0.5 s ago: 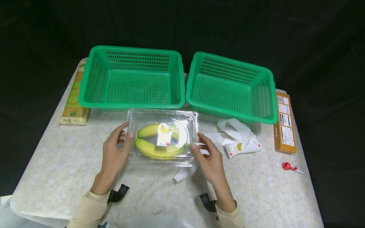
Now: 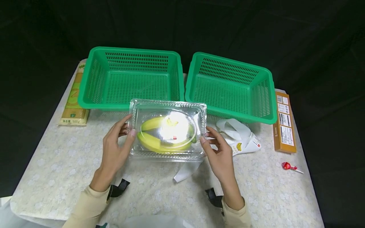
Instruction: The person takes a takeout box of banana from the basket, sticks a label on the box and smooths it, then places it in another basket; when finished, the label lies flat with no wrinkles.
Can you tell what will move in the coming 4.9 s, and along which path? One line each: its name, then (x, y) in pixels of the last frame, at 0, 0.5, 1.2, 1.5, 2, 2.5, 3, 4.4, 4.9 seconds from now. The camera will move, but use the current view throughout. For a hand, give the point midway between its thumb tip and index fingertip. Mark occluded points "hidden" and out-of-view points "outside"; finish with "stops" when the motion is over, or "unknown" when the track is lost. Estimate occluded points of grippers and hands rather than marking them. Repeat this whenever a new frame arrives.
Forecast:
clear plastic takeout box of bananas with label: (167, 130) (173, 116) (177, 109) (177, 106) (178, 101) (186, 96) (187, 96) (202, 92) (203, 92)
left hand: (142, 122) (150, 115) (157, 109) (159, 108) (161, 99) (170, 97) (172, 96) (184, 88) (185, 88)
right hand: (210, 132) (216, 118) (219, 114) (218, 113) (218, 111) (224, 107) (226, 106) (239, 104) (240, 104)

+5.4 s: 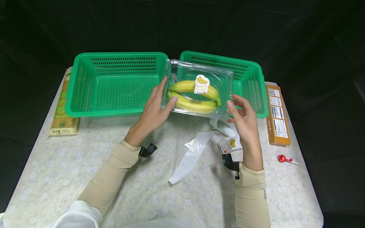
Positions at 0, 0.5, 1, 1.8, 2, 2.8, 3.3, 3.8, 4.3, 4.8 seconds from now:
clear plastic takeout box of bananas with label: (198, 90) (199, 89) (203, 87) (208, 85) (209, 86) (209, 83) (208, 83) (210, 86) stops
left hand: (179, 87) (180, 87) (184, 85) (190, 82) (190, 82) (191, 78) (192, 81) (193, 85) stops
right hand: (234, 100) (235, 99) (238, 99) (243, 96) (244, 97) (245, 91) (243, 93) stops

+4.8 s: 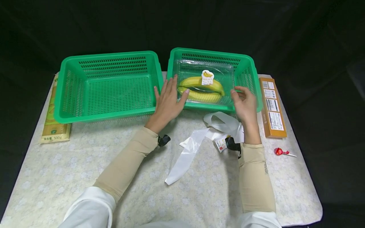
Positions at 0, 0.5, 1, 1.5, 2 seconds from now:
left hand: (189, 83) (192, 91) stops

